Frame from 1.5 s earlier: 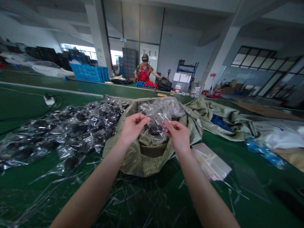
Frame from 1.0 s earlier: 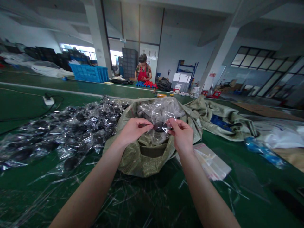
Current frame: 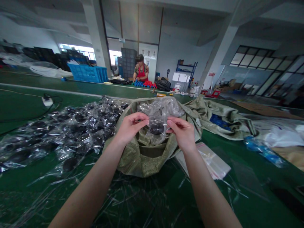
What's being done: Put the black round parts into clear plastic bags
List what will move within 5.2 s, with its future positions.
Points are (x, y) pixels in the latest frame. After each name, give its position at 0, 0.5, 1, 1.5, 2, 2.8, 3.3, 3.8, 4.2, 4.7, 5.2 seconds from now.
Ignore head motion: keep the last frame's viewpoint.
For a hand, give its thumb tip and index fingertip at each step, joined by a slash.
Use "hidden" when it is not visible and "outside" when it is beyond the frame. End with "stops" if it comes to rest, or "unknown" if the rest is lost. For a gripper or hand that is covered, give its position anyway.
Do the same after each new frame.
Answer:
black round part in clear bag: (156, 128) (157, 129) (161, 126) (162, 125) (163, 126) (164, 126) (159, 125) (157, 121) stops
left hand: (150, 121)/(148, 121) (149, 121)/(147, 121) (152, 121)/(150, 129) (156, 127)/(151, 132) (157, 126)/(155, 130) (158, 127)/(159, 127) (154, 123)/(155, 122) (151, 121)/(148, 123) (152, 122)/(147, 127) (153, 122)/(150, 126) (154, 123)/(152, 125)
right hand: (168, 121)/(168, 120) (171, 124)/(168, 125) (175, 121)/(172, 122) (176, 121)/(173, 121) (177, 123)/(174, 122) (178, 121)/(176, 117) (167, 126)/(164, 127) (168, 124)/(167, 128) (167, 126)/(167, 130) (169, 125)/(168, 126) (173, 123)/(167, 126)

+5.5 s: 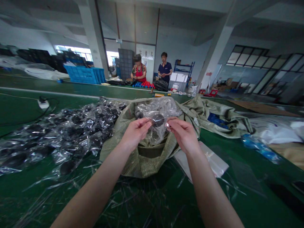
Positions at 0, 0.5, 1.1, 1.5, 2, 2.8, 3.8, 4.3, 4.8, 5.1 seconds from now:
black round part in clear bag: (158, 121) (159, 120) (157, 117) (156, 119) (157, 119) (150, 125) (153, 128) (183, 165) (151, 168) (140, 162)
pink smartphone: (299, 186) (299, 186) (299, 186) (299, 186) (299, 186) (299, 186) outside stops
left hand: (154, 122)/(154, 123) (155, 122)/(155, 121) (153, 121)/(152, 116) (152, 121)/(152, 117) (154, 122)/(153, 121) (158, 125)/(155, 129) (160, 133)/(151, 136) (187, 173)/(180, 171) (149, 173)/(148, 173) unknown
right hand: (169, 122)/(167, 126) (167, 122)/(166, 124) (170, 119)/(167, 123) (172, 121)/(170, 122) (167, 122)/(167, 123) (188, 135)/(187, 132) unknown

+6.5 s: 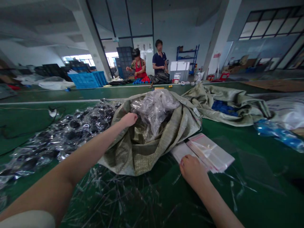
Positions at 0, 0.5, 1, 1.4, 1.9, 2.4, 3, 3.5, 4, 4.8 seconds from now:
black round part: hidden hidden (140, 136) (141, 140) (136, 140) (128, 140) stops
clear plastic bag: hidden hidden (187, 156) (191, 151) (148, 137) (127, 122) (139, 132) (138, 133) (138, 134) (127, 126)
left hand: (136, 119)/(136, 120) (134, 122)/(132, 121) (140, 139)/(139, 135) (145, 138)/(144, 135) (143, 133)/(145, 135) (127, 118)/(122, 123) (142, 128)/(136, 130) (136, 130)/(136, 134) (134, 125)/(134, 135) (115, 126)/(115, 131)
right hand: (182, 163)/(183, 164) (186, 165)/(182, 166) (187, 165)/(184, 168) (187, 150)/(193, 153) (148, 117)/(159, 119) (138, 138)/(130, 128) (144, 129)/(142, 129) (141, 131)/(139, 128) (139, 132)/(138, 131) (138, 128)/(139, 131)

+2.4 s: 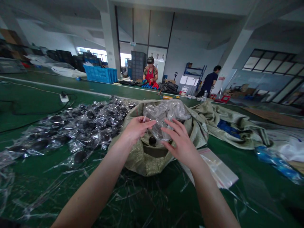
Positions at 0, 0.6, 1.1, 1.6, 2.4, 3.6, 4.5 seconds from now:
black round part: (152, 141) (152, 141) (152, 141) (152, 141) (152, 141) (151, 127) (150, 131)
clear plastic bag: (157, 125) (165, 135) (164, 136) (164, 137) (157, 128) (147, 135) (148, 136)
left hand: (158, 121)/(149, 124) (169, 133)/(161, 133) (163, 133)/(161, 137) (161, 129)/(159, 137) (145, 125)/(143, 130) stops
right hand: (165, 140)/(161, 130) (170, 133)/(167, 133) (168, 135)/(165, 132) (167, 136)/(164, 134) (169, 132)/(166, 134) (150, 131)/(157, 128) (153, 136)/(148, 128)

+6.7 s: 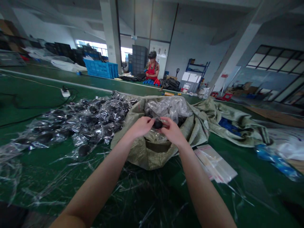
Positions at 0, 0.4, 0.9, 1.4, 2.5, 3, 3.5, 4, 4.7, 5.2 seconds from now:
black round part: (157, 124) (156, 122) (152, 124) (151, 125) (153, 135) (151, 136) (151, 131) (151, 132) (151, 131) (161, 136)
clear plastic bag: (156, 133) (157, 132) (156, 127) (155, 127) (158, 133) (155, 129) (156, 126) (156, 127) (155, 127) (159, 130)
left hand: (155, 119)/(153, 127) (152, 120)/(152, 127) (149, 117)/(149, 123) (146, 115)/(148, 119) (158, 125)/(158, 127) (152, 115)/(150, 121) (150, 111)/(148, 118) (151, 111)/(149, 118) (152, 109)/(147, 115) (154, 116)/(153, 115)
right hand: (160, 129)/(159, 119) (162, 121)/(160, 119) (160, 115)/(160, 117) (158, 116)/(158, 117) (165, 129)/(163, 128) (165, 125)/(164, 127) (163, 125)/(163, 124) (165, 123)/(165, 124) stops

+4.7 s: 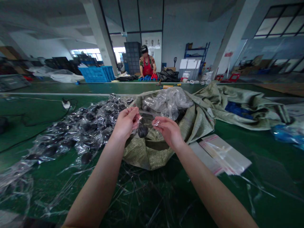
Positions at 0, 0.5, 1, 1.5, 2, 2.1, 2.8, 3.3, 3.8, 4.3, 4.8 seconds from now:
black round part: (143, 130) (156, 134) (156, 137) (155, 137) (166, 128) (165, 127) (160, 121) (162, 121) (163, 125) (165, 122) (165, 122)
clear plastic bag: (147, 125) (153, 128) (156, 134) (152, 130) (164, 122) (164, 121) (161, 122) (162, 123) stops
left hand: (141, 107)/(137, 114) (145, 114)/(145, 113) (153, 123)/(155, 124) (136, 108)/(137, 110) (146, 118)/(146, 118) (156, 123)/(157, 121) (152, 113)/(151, 118) (151, 114)/(150, 119) (151, 117)/(153, 113) (151, 117)/(151, 117) (152, 118)/(150, 118)
right hand: (160, 121)/(156, 119) (158, 120)/(156, 121) (158, 125)/(154, 127) (159, 122)/(157, 124) (175, 110)/(174, 111) (175, 110)/(174, 111) (170, 113)/(172, 114) (173, 112)/(174, 111) (173, 115)/(172, 113) (175, 114)/(175, 115) (175, 116)/(177, 118)

